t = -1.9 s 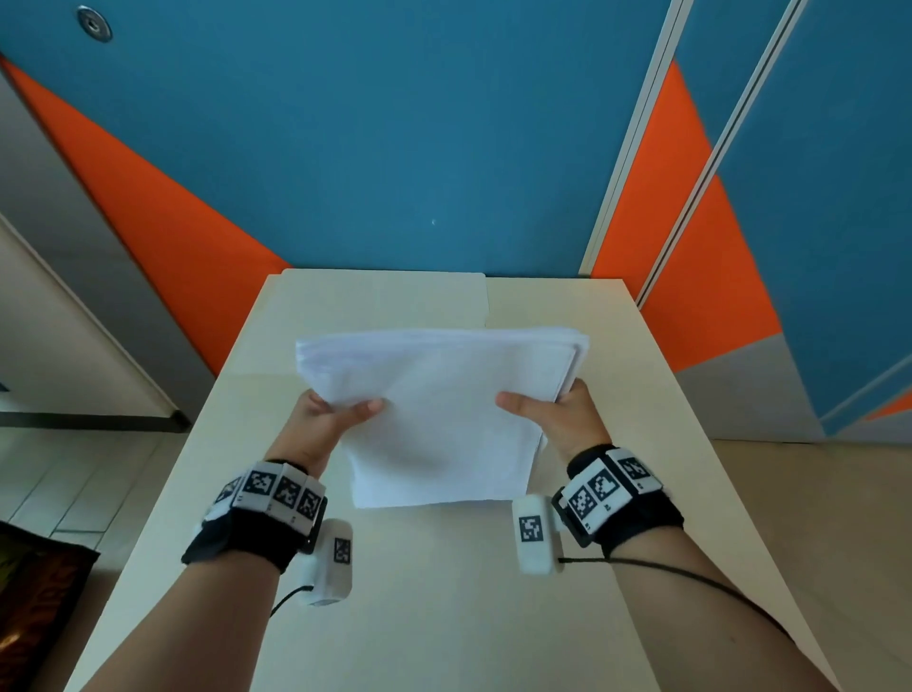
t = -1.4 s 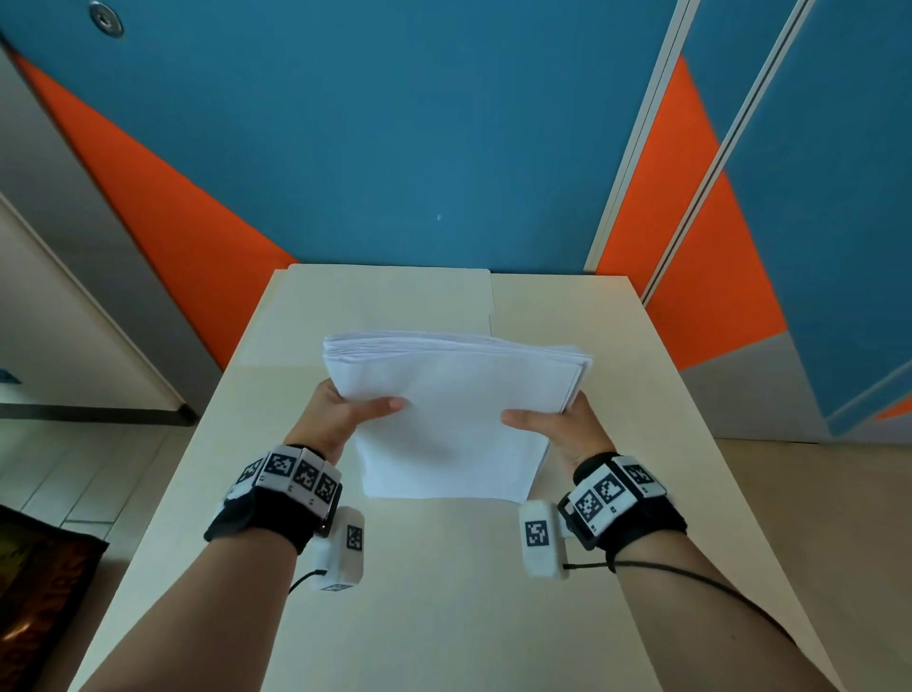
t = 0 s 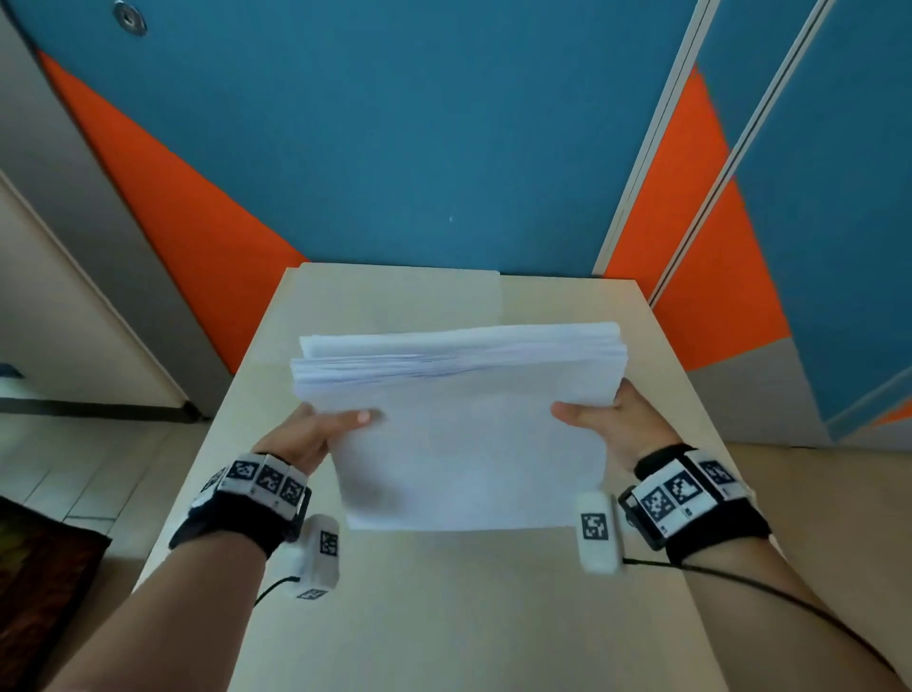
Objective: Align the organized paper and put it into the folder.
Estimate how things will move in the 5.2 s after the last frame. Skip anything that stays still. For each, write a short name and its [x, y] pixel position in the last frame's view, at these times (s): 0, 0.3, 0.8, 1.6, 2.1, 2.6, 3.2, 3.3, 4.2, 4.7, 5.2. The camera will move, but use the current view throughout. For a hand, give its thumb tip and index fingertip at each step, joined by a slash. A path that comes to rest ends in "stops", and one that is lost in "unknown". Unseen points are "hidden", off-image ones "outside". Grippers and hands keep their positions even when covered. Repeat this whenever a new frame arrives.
stack of white paper: [465, 431] [469, 411] [481, 402] [474, 423] [473, 423] [476, 429] [474, 431] [475, 433] [481, 422] [471, 427] [473, 411]
left hand: [376, 423]/[374, 387] [385, 403]/[388, 373] [406, 427]/[400, 393] [356, 347]/[374, 354] [365, 346]/[339, 348] [376, 353]/[371, 373] [370, 352]/[374, 369] [370, 353]/[377, 369] [395, 399]/[383, 365] [382, 367]/[388, 365] [411, 414]/[390, 389]
right hand: [545, 402]/[559, 383] [554, 398]/[564, 380] [568, 383]/[576, 373] [589, 367]/[586, 378] [578, 374]/[584, 384] [593, 373]/[593, 381] [584, 402]/[575, 400] [587, 402]/[577, 399] [574, 396]/[596, 349] [547, 414]/[552, 398] [529, 447]/[546, 421]

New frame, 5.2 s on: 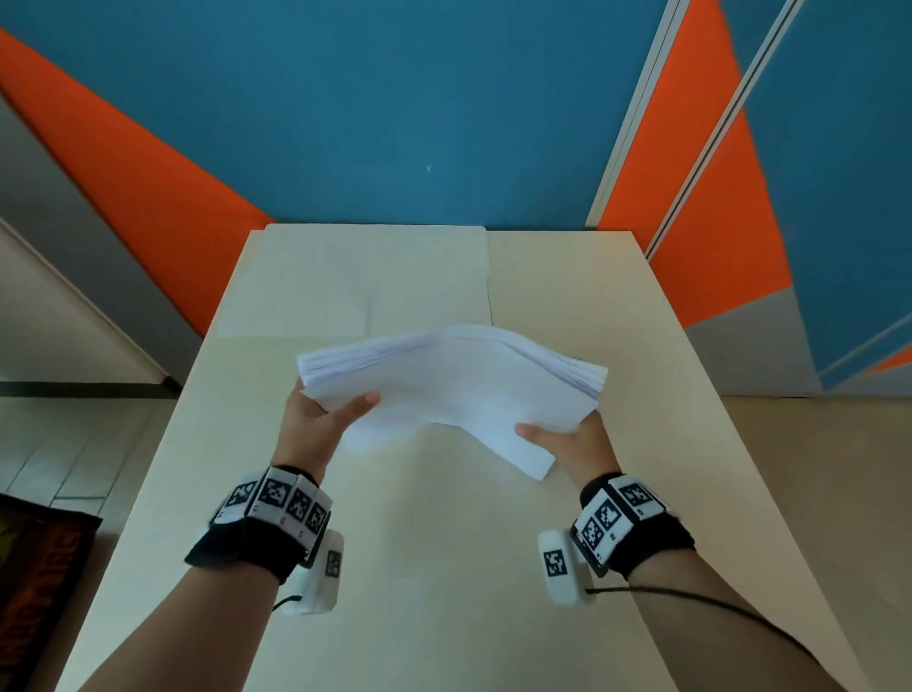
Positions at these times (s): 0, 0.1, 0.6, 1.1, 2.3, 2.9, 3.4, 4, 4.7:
stack of white paper: [453, 385] [452, 396] [462, 397] [460, 394] [486, 332] [467, 372] [468, 376] [482, 382] [482, 385]
left hand: [382, 393]/[361, 365] [378, 381]/[354, 355] [464, 390]/[466, 294] [464, 355]/[468, 346] [412, 323]/[403, 298] [385, 342]/[360, 304] [374, 355]/[336, 302] [416, 344]/[398, 300] [412, 326]/[393, 301]
right hand: [516, 422]/[534, 393] [521, 420]/[539, 397] [523, 413]/[545, 396] [524, 406]/[542, 389] [549, 367]/[549, 334] [526, 384]/[539, 343] [522, 391]/[536, 359] [554, 356]/[575, 318] [549, 340]/[586, 305]

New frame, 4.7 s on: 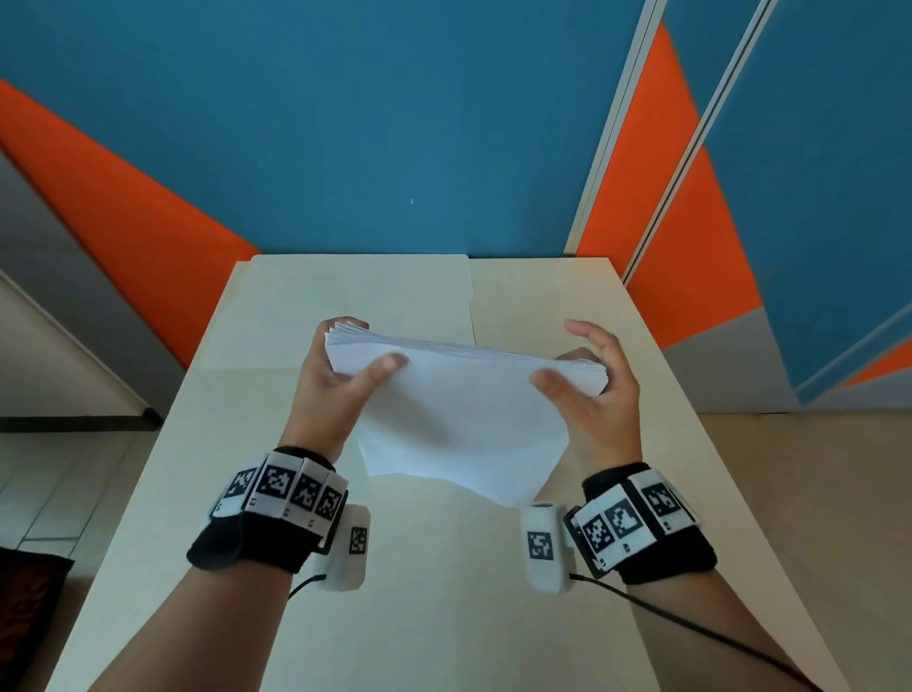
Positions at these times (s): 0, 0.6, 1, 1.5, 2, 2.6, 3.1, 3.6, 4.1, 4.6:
stack of white paper: [463, 414] [466, 391] [463, 399] [466, 419] [452, 384] [447, 376] [435, 349] [447, 345] [451, 362] [499, 452]
cream paper folder: [349, 305] [349, 305] [349, 305] [349, 305] [349, 305] [349, 305] [349, 305] [349, 305] [300, 257] [343, 511]
left hand: [394, 359]/[375, 333] [424, 434]/[413, 400] [342, 315]/[382, 309] [423, 438]/[413, 379] [402, 373]/[402, 363] [409, 399]/[400, 399] [324, 330]/[320, 356] [263, 352]/[191, 357] [245, 370]/[243, 379] [215, 563]/[211, 564]
right hand: [527, 369]/[561, 335] [515, 407]/[524, 388] [578, 320]/[565, 330] [510, 438]/[527, 397] [506, 442]/[511, 436] [491, 420]/[494, 412] [459, 371]/[472, 379] [475, 371]/[482, 375] [484, 398]/[489, 396] [543, 490]/[544, 477]

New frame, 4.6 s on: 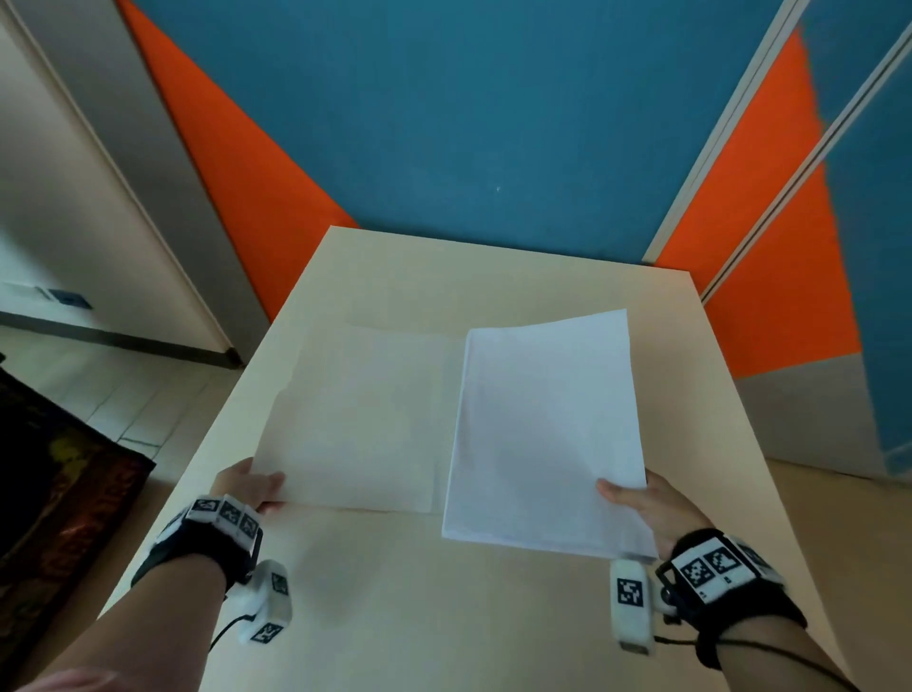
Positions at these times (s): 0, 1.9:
stack of white paper: [547, 432] [520, 550]
cream paper folder: [420, 421] [498, 427]
left hand: [281, 477]/[277, 477] [431, 447]/[442, 430]
right hand: [585, 474]/[587, 467] [537, 491]/[545, 474]

